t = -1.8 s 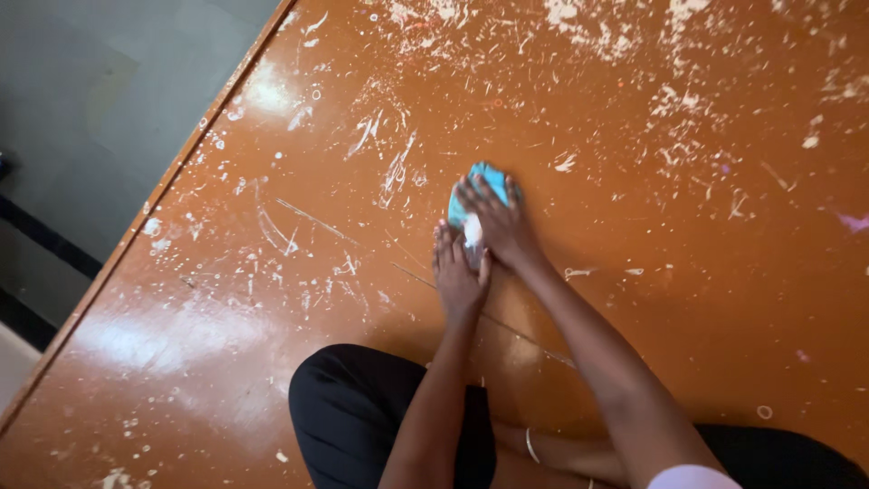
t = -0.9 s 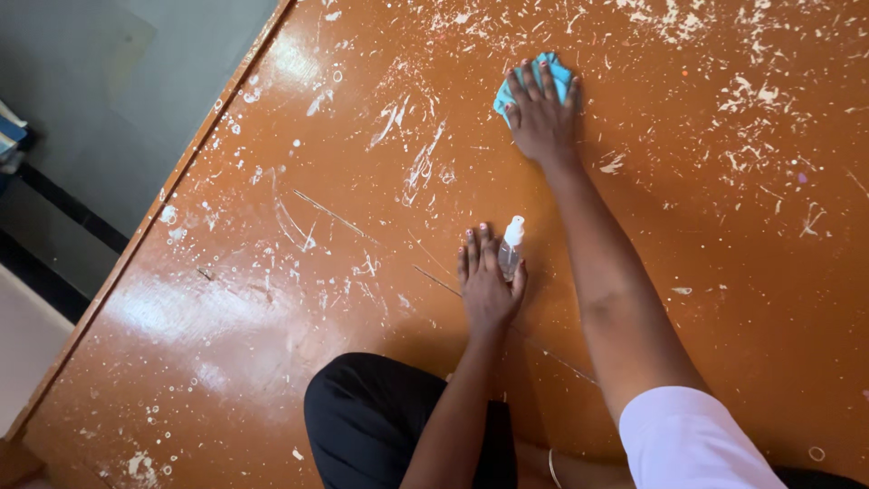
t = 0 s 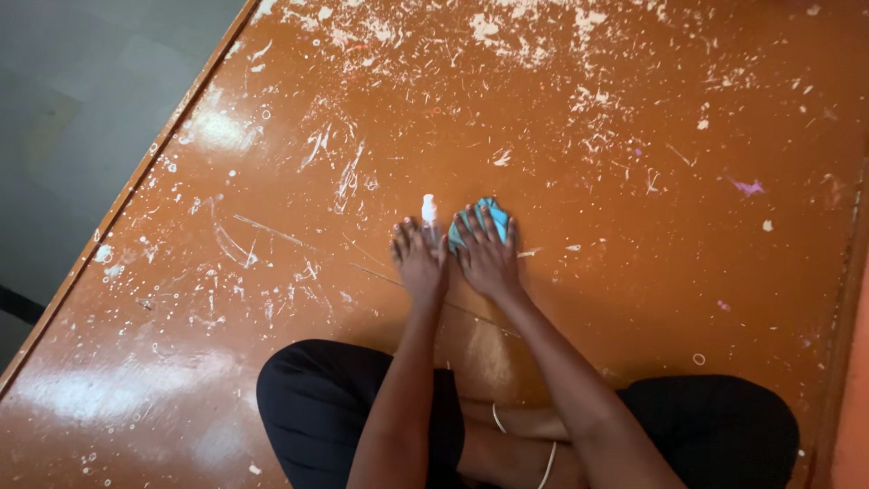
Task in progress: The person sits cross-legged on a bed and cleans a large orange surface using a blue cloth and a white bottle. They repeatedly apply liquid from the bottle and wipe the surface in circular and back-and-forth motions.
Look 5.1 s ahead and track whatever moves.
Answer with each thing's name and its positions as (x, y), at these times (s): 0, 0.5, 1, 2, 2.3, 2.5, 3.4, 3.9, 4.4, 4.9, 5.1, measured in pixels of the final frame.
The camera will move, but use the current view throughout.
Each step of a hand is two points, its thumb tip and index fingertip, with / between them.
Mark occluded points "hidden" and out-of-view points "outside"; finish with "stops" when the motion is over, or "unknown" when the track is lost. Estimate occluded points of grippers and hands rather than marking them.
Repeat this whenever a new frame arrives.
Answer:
blue cloth: (481, 224) (470, 147) (507, 83) (543, 191) (537, 149) (542, 122) (624, 222) (587, 196) (632, 135) (693, 231) (652, 263)
small clear spray bottle with white top: (430, 221) (448, 186) (447, 194) (455, 194) (443, 186) (449, 189) (452, 189) (505, 198) (512, 201) (514, 198) (518, 197)
left hand: (447, 239)/(414, 219) (459, 193)/(428, 174) (459, 194)/(428, 172) (469, 197)/(439, 182) (468, 197)/(437, 178) (465, 198)/(436, 175) (468, 199)/(438, 177) (511, 204)/(486, 180) (523, 207)/(496, 178) (526, 206)/(499, 183) (530, 208)/(505, 184)
right hand: (460, 245)/(459, 215) (453, 166)/(452, 137) (489, 89)/(496, 69) (519, 202)/(533, 171) (514, 162)/(523, 133) (523, 134)/(532, 108) (599, 223)/(623, 200) (562, 202)/(578, 174) (613, 138)/(624, 119) (669, 229)/(697, 210) (627, 258)/(657, 238)

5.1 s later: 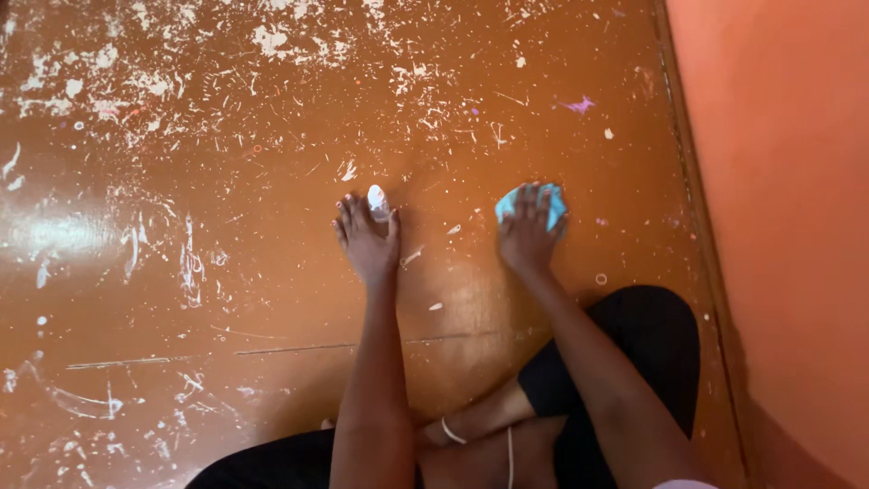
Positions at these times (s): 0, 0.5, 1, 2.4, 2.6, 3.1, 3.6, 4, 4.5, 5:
blue cloth: (531, 208) (483, 185) (542, 117) (516, 253) (496, 227) (478, 136) (562, 103) (581, 180) (564, 155) (559, 132)
small clear spray bottle with white top: (379, 205) (372, 204) (364, 205) (376, 201) (374, 209) (449, 207) (443, 204) (449, 201) stops
left hand: (394, 211)/(361, 198) (390, 209)/(352, 194) (386, 208)/(348, 196) (392, 209)/(355, 191) (391, 216)/(355, 193) (462, 212)/(439, 185) stops
right hand: (508, 213)/(525, 182) (464, 200)/(468, 168) (526, 130)/(532, 102) (498, 261)/(517, 233) (475, 241)/(487, 207) (460, 151)/(463, 119) (543, 112)/(551, 88) (558, 186)/(574, 159) (544, 165)/(553, 135) (539, 143)/(550, 113)

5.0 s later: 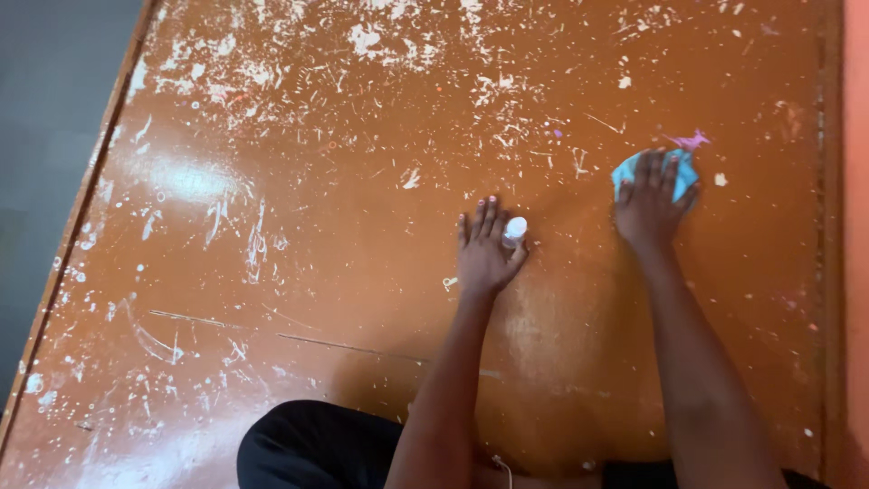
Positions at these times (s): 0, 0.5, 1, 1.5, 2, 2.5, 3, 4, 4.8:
blue cloth: (654, 175) (607, 265) (654, 156) (790, 232) (646, 230) (756, 206) (733, 329) (793, 315) (526, 340)
small clear spray bottle with white top: (513, 232) (512, 233) (543, 238) (546, 233) (550, 231) (546, 237) (548, 240) (522, 289) (480, 296)
left hand: (521, 242)/(501, 206) (522, 243)/(502, 210) (556, 247)/(541, 211) (558, 244)/(545, 212) (561, 246)/(548, 210) (558, 247)/(544, 212) (558, 259)/(545, 218) (537, 300)/(520, 265) (495, 313)/(477, 279)
right hand: (627, 184)/(648, 152) (578, 276)/(595, 242) (625, 166)/(642, 135) (754, 230)/(790, 207) (617, 239)/(639, 208) (724, 205)/(753, 181) (699, 315)/(741, 302) (759, 300)/(798, 284) (485, 348)/(503, 317)

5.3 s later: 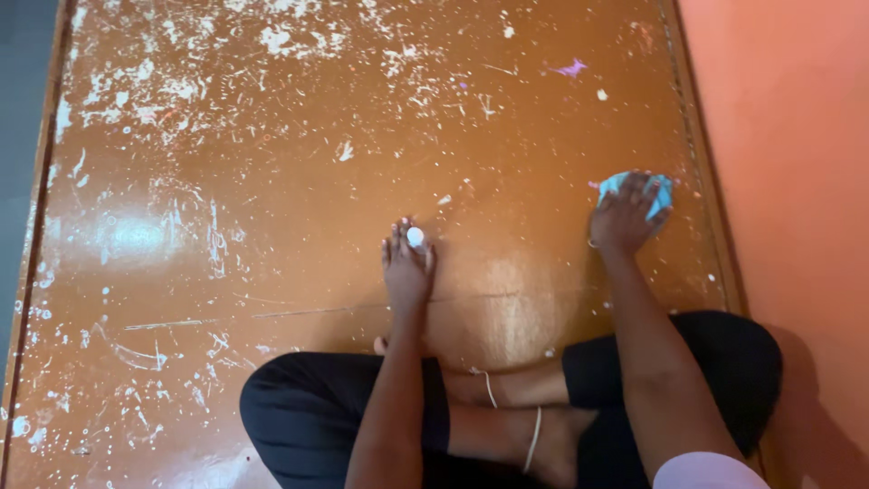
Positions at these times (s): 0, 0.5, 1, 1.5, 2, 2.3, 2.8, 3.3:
blue cloth: (634, 196) (418, 174) (436, 94) (548, 117) (447, 199) (426, 146) (486, 165) (497, 229)
left hand: (429, 243)/(404, 219) (431, 246)/(406, 223) (427, 246)/(402, 220) (427, 242)/(401, 218) (428, 242)/(403, 220) (427, 241)/(403, 220) (430, 243)/(402, 222) (420, 240)/(366, 218)
right hand: (601, 188)/(623, 171) (397, 198)/(399, 167) (422, 109)/(426, 82) (531, 129)/(543, 100) (441, 223)/(429, 192) (417, 164)/(411, 134) (472, 180)/(478, 148) (559, 155)/(548, 144)

